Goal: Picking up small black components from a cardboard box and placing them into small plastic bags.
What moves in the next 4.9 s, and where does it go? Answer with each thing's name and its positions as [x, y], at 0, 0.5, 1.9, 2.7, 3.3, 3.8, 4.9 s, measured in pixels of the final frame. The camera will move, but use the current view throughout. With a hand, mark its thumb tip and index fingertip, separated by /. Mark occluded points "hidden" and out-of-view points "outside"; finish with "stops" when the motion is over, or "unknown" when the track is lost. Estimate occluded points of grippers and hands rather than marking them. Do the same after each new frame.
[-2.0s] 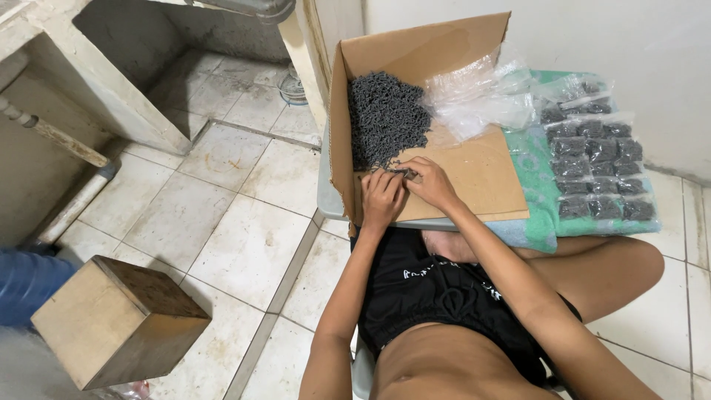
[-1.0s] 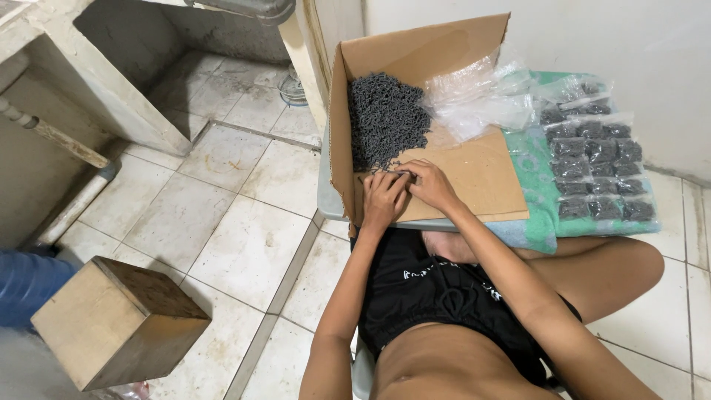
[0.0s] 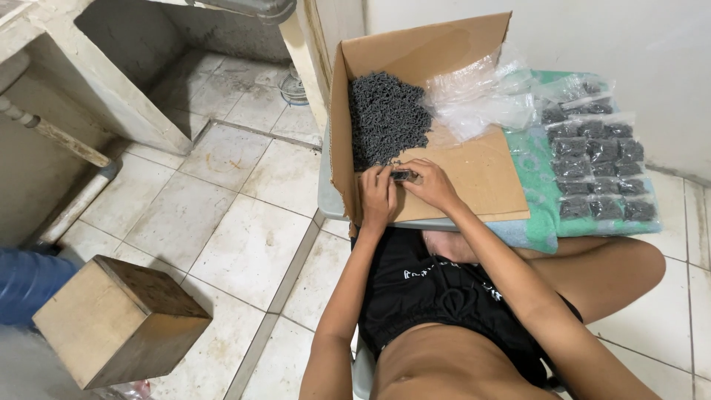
left hand: [389, 179]/[392, 167] [384, 181]/[386, 173] [379, 184]/[384, 173] [382, 183]/[381, 174] [380, 182]/[381, 172] [377, 179]/[381, 182] [370, 177]/[378, 181]

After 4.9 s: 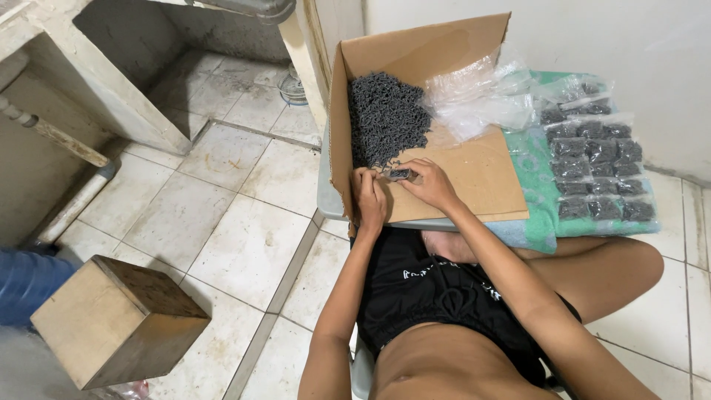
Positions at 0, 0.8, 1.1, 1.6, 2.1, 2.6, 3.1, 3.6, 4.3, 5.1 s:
left hand: [370, 177]/[378, 181] [395, 180]/[401, 177] [395, 179]/[402, 176] [394, 180]/[401, 173] [399, 181]/[403, 175] [404, 183]/[406, 174] [402, 183]/[405, 173] [382, 181]/[379, 164] [382, 180]/[382, 171] [382, 181]/[384, 170]

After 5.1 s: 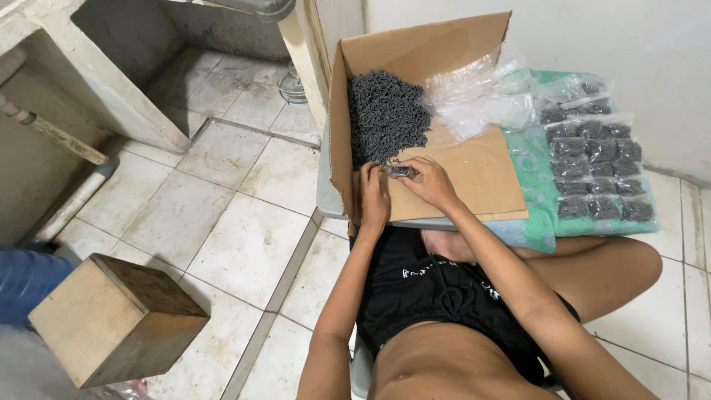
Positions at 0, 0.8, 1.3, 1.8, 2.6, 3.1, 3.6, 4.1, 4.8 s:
left hand: [382, 180]/[384, 169] [379, 185]/[384, 170] [382, 182]/[384, 175] [379, 179]/[381, 171] [381, 169]/[381, 172] [383, 171]/[384, 169] [394, 175]/[394, 172] [396, 175]/[397, 174] [401, 178]/[402, 175]

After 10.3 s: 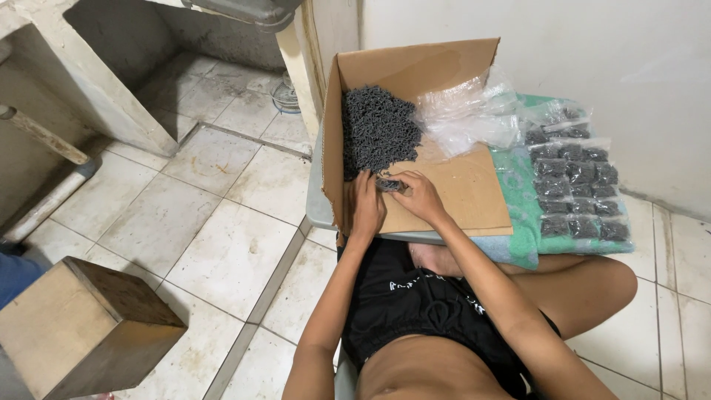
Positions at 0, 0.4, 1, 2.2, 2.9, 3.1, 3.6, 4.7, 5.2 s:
left hand: [374, 192]/[376, 176] [375, 194]/[374, 180] [373, 194]/[374, 189] [368, 197]/[373, 186] [370, 194]/[372, 189] [369, 193]/[373, 183] [366, 186]/[369, 177] [384, 187]/[385, 183] [386, 190]/[389, 184]

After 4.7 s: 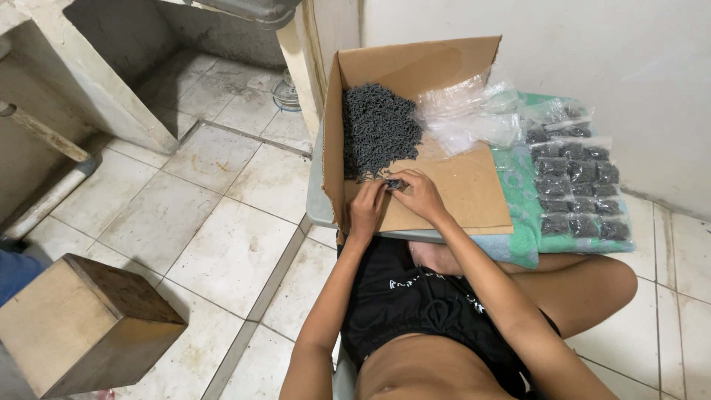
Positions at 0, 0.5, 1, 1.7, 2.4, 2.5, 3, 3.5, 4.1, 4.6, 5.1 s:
left hand: [385, 185]/[386, 181] [388, 188]/[390, 182] [394, 193]/[396, 185] [389, 194]/[391, 184] [372, 189]/[375, 179] [370, 190]/[372, 178] [376, 190]/[377, 179] [372, 191]/[376, 185] stops

